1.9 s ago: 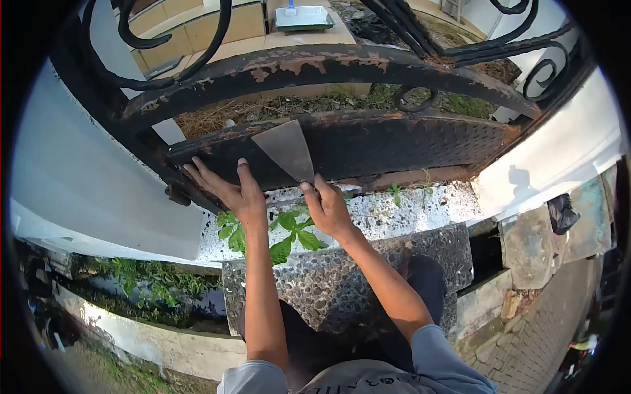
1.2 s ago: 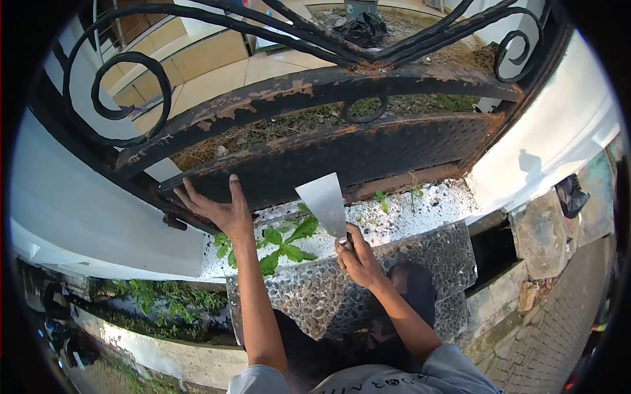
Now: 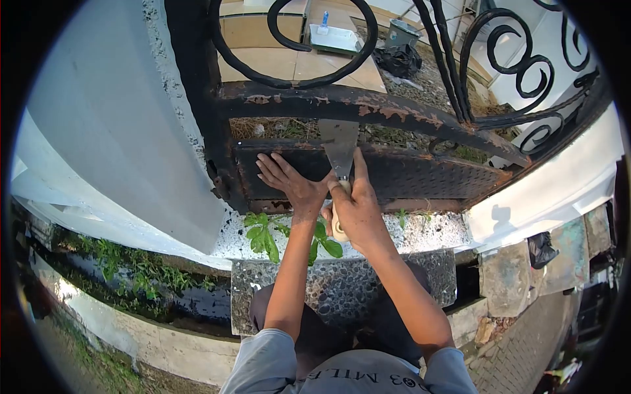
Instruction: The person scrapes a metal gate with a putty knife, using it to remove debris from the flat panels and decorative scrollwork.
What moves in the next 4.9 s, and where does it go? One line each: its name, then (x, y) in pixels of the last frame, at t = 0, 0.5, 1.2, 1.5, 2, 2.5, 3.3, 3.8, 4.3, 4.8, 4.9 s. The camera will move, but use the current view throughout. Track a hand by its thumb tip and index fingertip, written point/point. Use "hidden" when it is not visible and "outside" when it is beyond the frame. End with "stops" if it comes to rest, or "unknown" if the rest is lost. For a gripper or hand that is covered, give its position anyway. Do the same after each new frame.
metal putty knife with cream handle: (341, 165) (307, 164) (349, 160) (370, 162) (322, 161) (241, 165) (364, 165) (372, 171) (380, 177) (383, 180) (383, 183)
left hand: (336, 169)/(269, 154) (336, 172)/(268, 156) (329, 172)/(269, 155) (333, 172)/(269, 156) (334, 175)/(269, 156) (329, 172)/(267, 157) (334, 172)/(268, 157) (332, 172)/(274, 155) (332, 169)/(287, 144) (335, 165)/(309, 135) (337, 166)/(314, 137)
right hand: (332, 184)/(353, 153) (301, 186)/(326, 148) (339, 175)/(364, 146) (356, 171)/(384, 143) (304, 169)/(321, 148) (234, 182)/(264, 144) (356, 179)/(378, 149) (349, 192)/(352, 145) (399, 213)/(384, 177) (411, 225)/(390, 186) (411, 225)/(390, 185)

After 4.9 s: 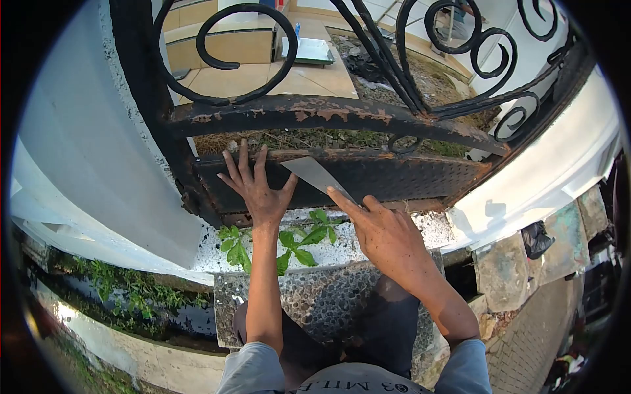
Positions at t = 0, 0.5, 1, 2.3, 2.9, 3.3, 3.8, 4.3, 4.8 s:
metal putty knife with cream handle: (330, 185) (329, 178) (340, 153) (353, 184) (363, 183) (402, 251) (418, 214) (452, 199) (460, 195)
left hand: (294, 174)/(267, 148) (295, 166)/(276, 150) (295, 160)/(276, 150) (275, 171)/(269, 153) (312, 185)/(301, 158) (294, 182)/(278, 145) (375, 188)/(381, 152) (385, 192)/(387, 182) (392, 169)/(373, 148)
right hand: (366, 226)/(336, 187) (368, 220)/(338, 183) (365, 193)/(347, 156) (357, 210)/(358, 182) (376, 220)/(373, 191) (404, 273)/(403, 251) (420, 239)/(417, 218) (454, 220)/(449, 198) (461, 205)/(460, 190)

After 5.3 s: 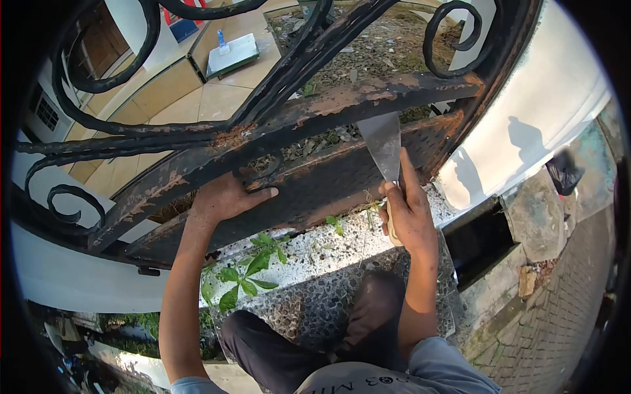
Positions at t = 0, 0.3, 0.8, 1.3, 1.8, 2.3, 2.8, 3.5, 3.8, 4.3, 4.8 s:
metal putty knife with cream handle: (390, 169) (406, 164) (425, 149) (346, 181) (397, 162) (421, 149) (425, 145) (392, 173) (327, 197) (385, 155) (400, 151)
left hand: (276, 194)/(253, 173) (277, 193)/(248, 171) (277, 194)/(248, 173) (278, 193)/(248, 169) (278, 192)/(249, 171) (272, 191)/(252, 162) (272, 191)/(248, 164) (271, 190)/(252, 161) (270, 189)/(250, 161) (275, 189)/(251, 151) (274, 193)/(243, 153)
right hand: (389, 183)/(403, 153) (401, 171)/(415, 146) (412, 161)/(428, 141) (360, 199)/(369, 159) (406, 178)/(409, 144) (425, 165)/(432, 138) (423, 155)/(441, 127) (386, 188)/(406, 156) (331, 214)/(342, 170) (386, 173)/(397, 139) (398, 165)/(421, 131)

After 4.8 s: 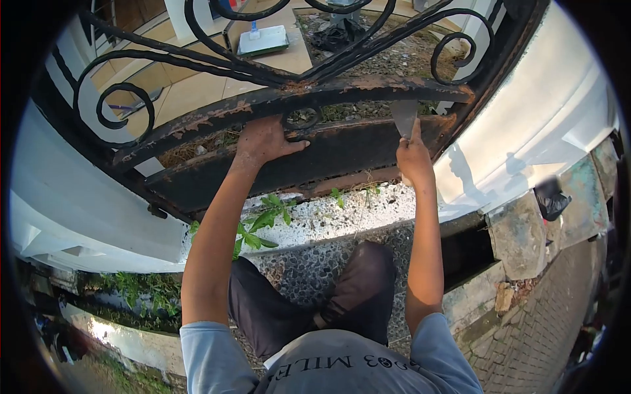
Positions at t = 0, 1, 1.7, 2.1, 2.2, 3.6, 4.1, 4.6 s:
metal putty knife with cream handle: (405, 131) (380, 135) (363, 138) (333, 148) (349, 147) (445, 135) (442, 141) (438, 143)
right hand: (403, 140)/(422, 119) (373, 146)/(389, 121) (358, 151)/(379, 126) (342, 159)/(357, 129) (355, 157)/(366, 131) (444, 145)/(453, 127) (442, 153)/(451, 132) (439, 157)/(447, 136)

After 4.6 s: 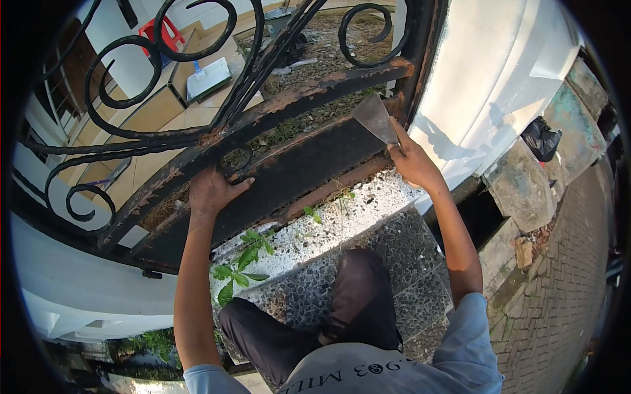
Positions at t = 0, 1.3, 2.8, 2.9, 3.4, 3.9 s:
metal putty knife with cream handle: (385, 132) (335, 171) (338, 258) (335, 256) (329, 256) (355, 95)
left hand: (250, 180)/(224, 155) (251, 184)/(221, 154) (294, 144)/(308, 107) (275, 156)/(289, 118) (172, 199)/(157, 174) (178, 193)/(150, 158)
right hand: (390, 147)/(394, 120) (340, 184)/(337, 150) (346, 269)/(337, 249) (343, 269)/(334, 249) (337, 275)/(329, 246) (353, 109)/(363, 76)

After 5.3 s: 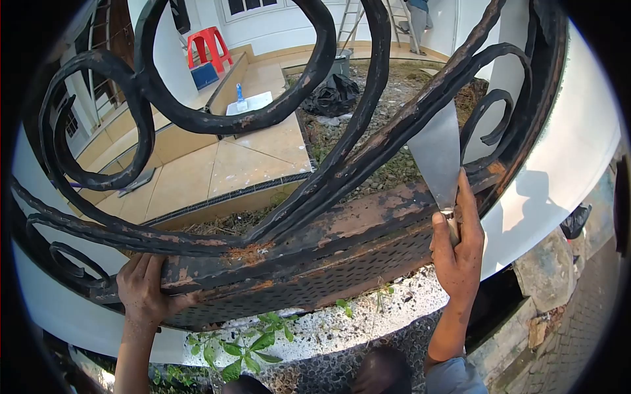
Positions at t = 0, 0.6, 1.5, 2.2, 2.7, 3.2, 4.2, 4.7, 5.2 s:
metal putty knife with cream handle: (445, 192) (444, 192) (168, 314) (149, 311) (132, 319) (148, 324) (149, 324) (150, 305) (154, 319)
left hand: (209, 293)/(164, 250) (200, 296)/(162, 258) (174, 299)/(148, 266) (172, 303)/(150, 268) (170, 300)/(148, 270) (170, 301)/(146, 268) (174, 301)/(148, 263) stops
right hand: (440, 214)/(457, 176) (437, 211)/(457, 168) (231, 379)/(176, 331) (204, 379)/(155, 323) (183, 388)/(134, 334) (197, 392)/(152, 335) (191, 388)/(155, 339) (193, 371)/(155, 318) (194, 381)/(157, 331)

